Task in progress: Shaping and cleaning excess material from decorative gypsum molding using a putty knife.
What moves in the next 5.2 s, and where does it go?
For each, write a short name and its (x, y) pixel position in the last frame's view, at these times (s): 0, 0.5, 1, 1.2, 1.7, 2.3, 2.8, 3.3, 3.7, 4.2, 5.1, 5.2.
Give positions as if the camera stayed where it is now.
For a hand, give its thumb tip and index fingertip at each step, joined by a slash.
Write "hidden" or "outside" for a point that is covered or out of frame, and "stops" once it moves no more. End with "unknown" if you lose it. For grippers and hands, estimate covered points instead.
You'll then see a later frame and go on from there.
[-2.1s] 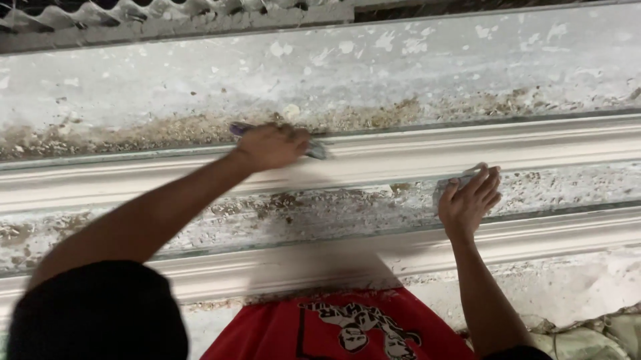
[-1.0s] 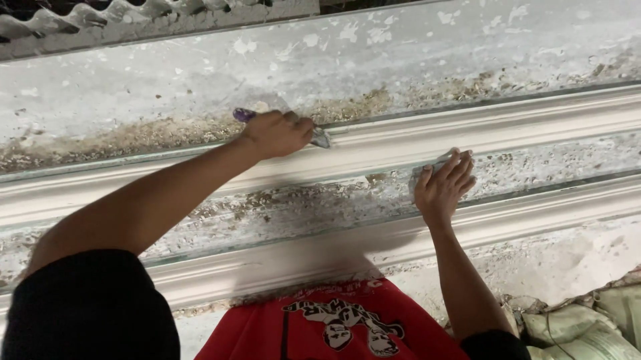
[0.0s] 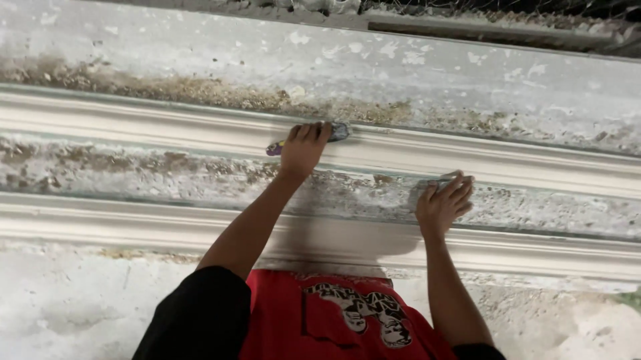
putty knife with purple handle: (309, 139) (329, 139) (363, 143) (362, 133) (372, 129) (383, 129) (378, 126) (416, 132) (441, 131) (408, 154) (417, 146) (431, 145)
left hand: (321, 136)/(325, 122) (335, 133)/(338, 118) (378, 143)/(388, 128) (369, 140)/(381, 129) (380, 138)/(394, 127) (392, 140)/(408, 130) (389, 138)/(402, 131) (433, 149)/(440, 136) (467, 154)/(472, 135) (415, 152)/(425, 133) (428, 148)/(436, 133) (440, 145)/(449, 134)
right hand: (435, 181)/(462, 172) (534, 189)/(526, 195) (551, 180)/(573, 166) (556, 182)/(574, 167) (548, 183)/(574, 172) (554, 185)/(577, 171) (553, 185)/(577, 171) (550, 185)/(577, 171) (554, 185)/(584, 171) (556, 185)/(581, 172) (546, 185)/(574, 172) (546, 186)/(574, 173)

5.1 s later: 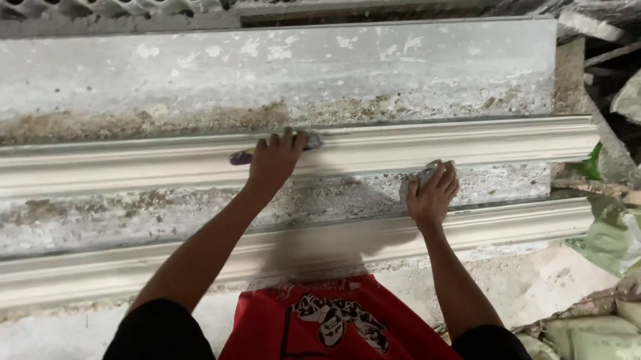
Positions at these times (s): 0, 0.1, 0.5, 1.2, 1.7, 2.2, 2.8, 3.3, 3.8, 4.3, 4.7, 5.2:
putty knife with purple handle: (277, 149) (293, 147) (339, 136) (338, 134) (362, 135) (360, 164) (351, 164) (356, 161) (357, 149) (368, 153) (362, 150) (382, 147)
left hand: (290, 150)/(295, 133) (304, 146)/(309, 133) (341, 123)/(342, 136) (357, 138)/(353, 133) (373, 141)/(382, 132) (372, 159)/(377, 145) (362, 160)/(367, 144) (370, 158)/(374, 150) (367, 160)/(381, 146) (381, 163)/(392, 152) (377, 160)/(381, 151) (400, 158)/(402, 146)
right hand: (414, 177)/(441, 162) (414, 178)/(441, 163) (416, 182)/(447, 168) (418, 187)/(450, 173) (424, 188)/(455, 174) (422, 196)/(449, 177) (518, 190)/(539, 173) (520, 188)/(536, 168) (523, 194)/(543, 172) stops

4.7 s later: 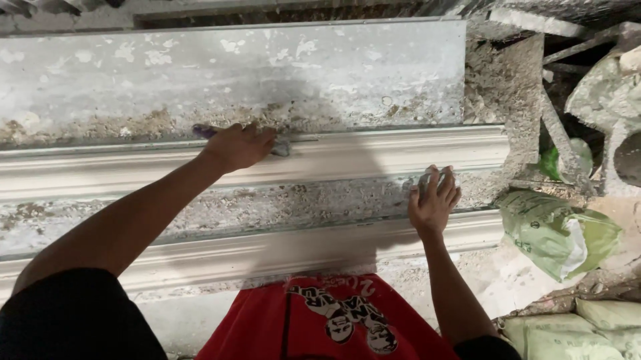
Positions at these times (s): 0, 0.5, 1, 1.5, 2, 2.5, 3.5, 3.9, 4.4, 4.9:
putty knife with purple handle: (242, 138) (262, 134) (289, 132) (307, 140) (293, 158) (324, 151) (358, 138) (348, 137) (355, 138) (359, 137)
left hand: (260, 149)/(266, 140) (282, 148)/(286, 135) (297, 146)/(304, 133) (322, 147)/(330, 135) (309, 151)/(310, 144) (342, 150)/(342, 141) (374, 156)/(379, 142) (363, 153)/(365, 141) (378, 153)/(371, 144) (368, 152)/(378, 142)
right hand: (415, 185)/(435, 166) (413, 186)/(434, 165) (412, 186)/(434, 167) (415, 188)/(435, 168) (411, 189)/(428, 166) (466, 190)/(484, 170) (468, 192)/(491, 174) stops

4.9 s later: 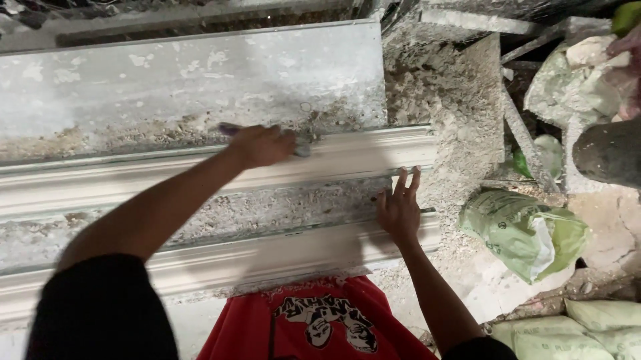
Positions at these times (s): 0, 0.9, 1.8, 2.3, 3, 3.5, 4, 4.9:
putty knife with purple handle: (265, 138) (258, 138) (289, 132) (296, 133) (319, 126) (327, 126) (328, 130) (323, 128)
left hand: (277, 153)/(289, 142) (279, 151)/(280, 144) (301, 142)/(306, 134) (304, 138)/(307, 131) (332, 123)/(332, 115) (339, 127)/(340, 119) (347, 126)/(348, 119) (332, 124)/(332, 118)

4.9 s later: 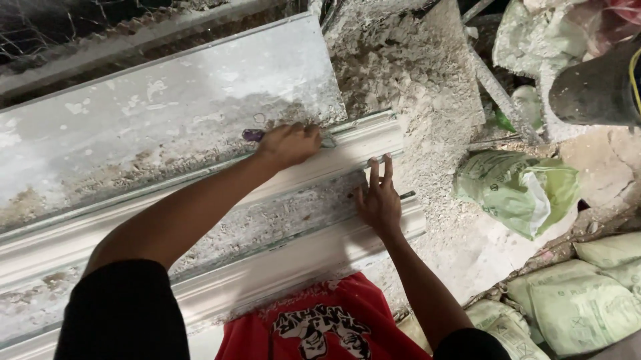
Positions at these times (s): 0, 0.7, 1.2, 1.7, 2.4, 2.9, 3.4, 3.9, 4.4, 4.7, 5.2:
putty knife with purple handle: (290, 137) (328, 134) (332, 133) (333, 132) (319, 135) (323, 132) (342, 126) (367, 121) (311, 101) (284, 115) (242, 258)
left hand: (299, 131)/(296, 126) (345, 137)/(338, 132) (344, 137)/(344, 129) (349, 133)/(349, 129) (337, 137)/(332, 126) (348, 133)/(339, 126) (360, 128)/(358, 115) (381, 122)/(379, 119) (319, 99)/(311, 112) (287, 114)/(278, 125) (250, 271)/(247, 261)
right hand: (360, 186)/(376, 159) (362, 194)/(378, 164) (363, 193)/(379, 163) (358, 194)/(374, 164) (359, 192)/(377, 164) (360, 191)/(377, 162) (361, 190)/(377, 161) (359, 189)/(375, 160) (358, 190)/(371, 162) (353, 189)/(364, 160) (342, 172)/(354, 145)

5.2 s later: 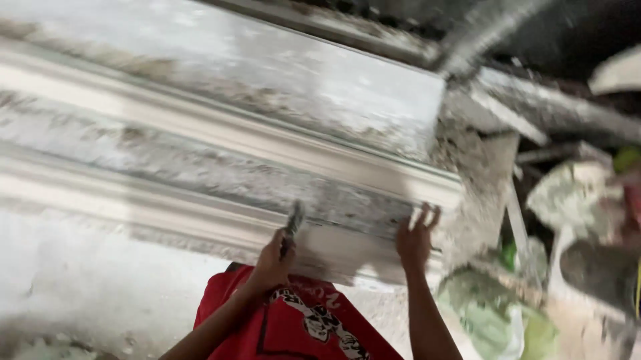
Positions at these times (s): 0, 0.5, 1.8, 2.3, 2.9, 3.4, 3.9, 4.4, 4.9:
putty knife with purple handle: (290, 230) (178, 303) outside outside outside outside outside outside outside
left hand: (291, 245)/(291, 236) (182, 326)/(178, 302) outside outside outside outside outside outside outside
right hand: (406, 216)/(428, 203) (290, 250)/(299, 230) outside outside outside outside outside outside outside

